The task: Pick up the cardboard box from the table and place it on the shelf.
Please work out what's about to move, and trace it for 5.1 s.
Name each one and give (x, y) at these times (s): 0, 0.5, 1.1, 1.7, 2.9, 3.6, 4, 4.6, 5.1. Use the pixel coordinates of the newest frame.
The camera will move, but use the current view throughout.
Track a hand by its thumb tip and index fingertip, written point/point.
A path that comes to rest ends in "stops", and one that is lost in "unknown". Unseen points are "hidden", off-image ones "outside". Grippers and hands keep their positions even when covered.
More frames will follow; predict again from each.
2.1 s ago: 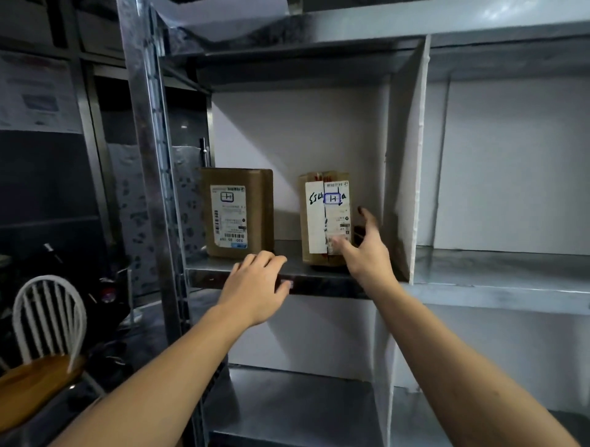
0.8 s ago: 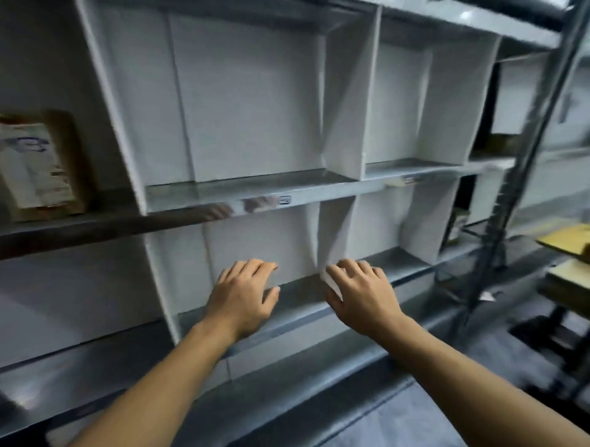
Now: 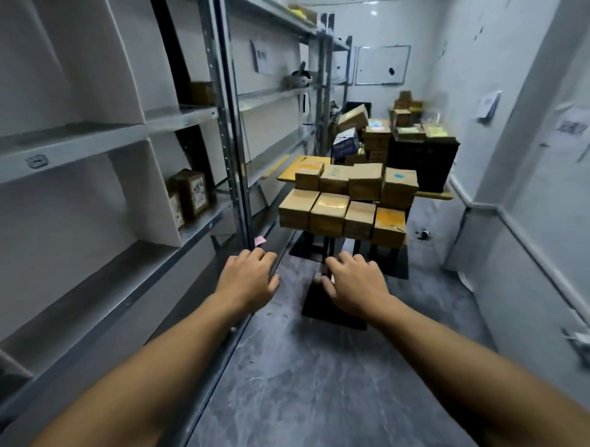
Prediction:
cardboard box with wide orange tape: (390, 227) (390, 227) (390, 227) (390, 227) (402, 202) (405, 203) (400, 195) (402, 196) (350, 195)
left hand: (279, 274)/(274, 256) (336, 226)/(336, 215) (385, 216)/(383, 212) (387, 224)/(384, 220) (397, 203)/(392, 195) (394, 207)/(388, 202) (393, 202)/(388, 191) (392, 206)/(384, 199) (336, 215)/(325, 210)
right hand: (320, 276)/(327, 262) (368, 235)/(376, 230) (401, 219)/(404, 218) (396, 226)/(400, 222) (414, 203)/(415, 202) (418, 205)/(413, 204) (417, 199)/(418, 194) (405, 209)/(417, 197) (357, 207)/(361, 190)

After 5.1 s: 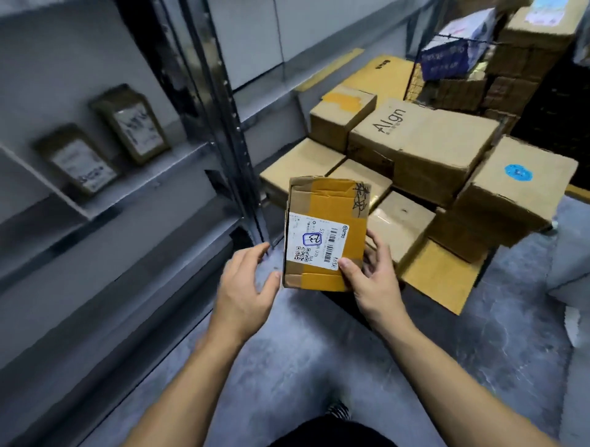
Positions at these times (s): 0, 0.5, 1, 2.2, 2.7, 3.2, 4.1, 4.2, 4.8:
cardboard box with wide orange tape: (325, 234) outside outside outside outside outside hidden hidden hidden
left hand: (276, 272)/(268, 246) outside outside outside outside outside (151, 253)/(161, 222) (205, 252)/(214, 221) (357, 247)/(368, 226)
right hand: (339, 258)/(362, 225) (45, 305)/(56, 245) outside outside outside outside (207, 263)/(229, 242) (259, 268)/(279, 245) (389, 272)/(405, 263)

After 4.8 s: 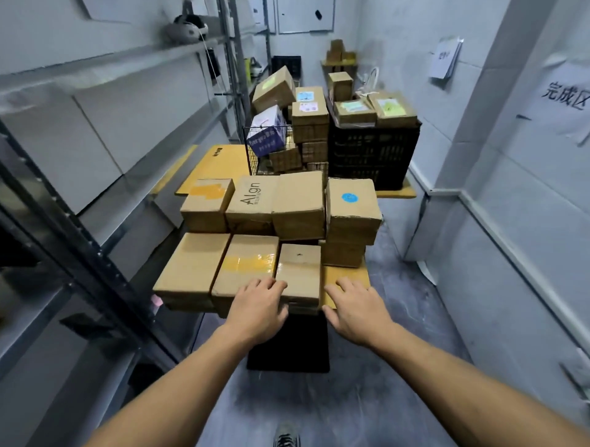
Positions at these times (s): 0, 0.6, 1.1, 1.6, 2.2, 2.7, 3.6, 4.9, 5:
small cardboard box with clear tape and torn label: (300, 274) (300, 274) (313, 273) (324, 272) (325, 275) (328, 263) (254, 299) outside outside
left hand: (289, 302)/(287, 280) (286, 289)/(285, 278) (296, 281)/(290, 263) (304, 280)/(298, 266) (320, 294)/(313, 267) (312, 284)/(296, 264) (262, 338)/(237, 311) unknown
right hand: (322, 306)/(328, 293) (305, 281)/(311, 270) (323, 288)/(327, 272) (343, 289)/(342, 271) (338, 290)/(346, 268) (350, 278)/(353, 259) (285, 320)/(281, 286) outside outside

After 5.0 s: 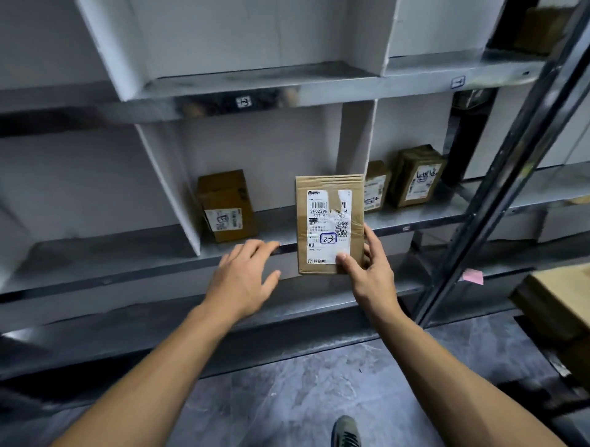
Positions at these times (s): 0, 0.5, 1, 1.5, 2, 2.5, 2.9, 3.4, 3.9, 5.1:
small cardboard box with clear tape and torn label: (330, 224) (298, 183) (296, 182) (295, 189) (291, 193) stops
left hand: (278, 269)/(275, 239) (262, 235)/(261, 211) (268, 231)/(264, 215) (267, 237)/(263, 222) (268, 242)/(265, 225) (345, 274)/(347, 252) (529, 318)/(535, 292) outside outside outside
right hand: (339, 254)/(360, 223) (308, 206)/(322, 185) (303, 206)/(316, 190) (300, 215)/(312, 201) (315, 229)/(318, 220) (388, 281)/(395, 276) outside outside outside outside

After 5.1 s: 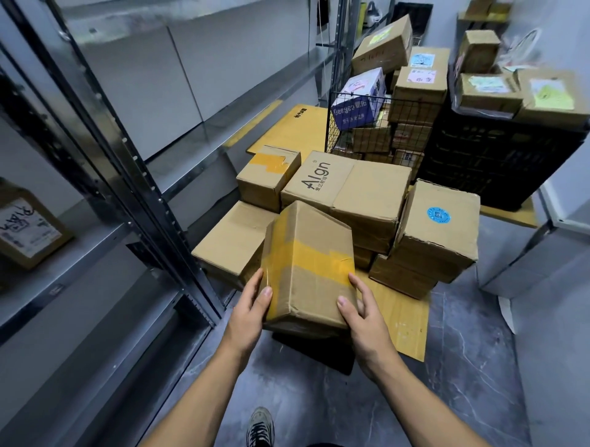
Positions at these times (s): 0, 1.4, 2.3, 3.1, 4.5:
larger cardboard box with yellow tape stripe: (307, 269) (304, 272) (183, 262) outside hidden
left hand: (273, 290)/(265, 268) (280, 306)/(257, 266) (147, 329)/(99, 288) unknown
right hand: (335, 297)/(343, 274) (360, 290)/(357, 272) (191, 304)/(215, 249) outside unknown

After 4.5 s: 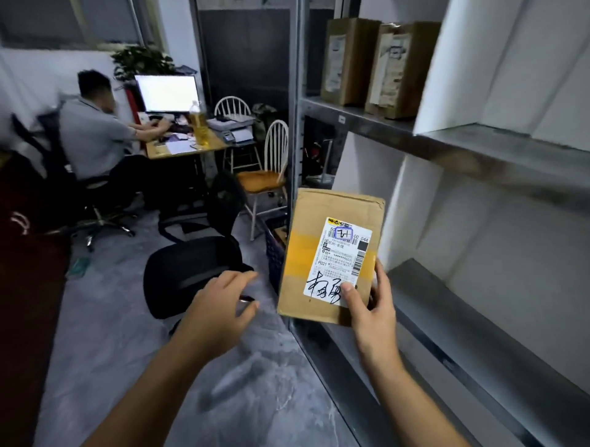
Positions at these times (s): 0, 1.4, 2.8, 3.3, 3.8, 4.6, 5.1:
larger cardboard box with yellow tape stripe: (331, 257) (354, 218) (356, 213) (356, 213) hidden hidden hidden
left hand: (256, 299)/(254, 271) (298, 198)/(305, 190) (288, 235)/(303, 230) (362, 386)/(396, 389) unknown
right hand: (342, 284)/(370, 255) (331, 204)/(356, 203) (302, 262)/(317, 266) outside unknown

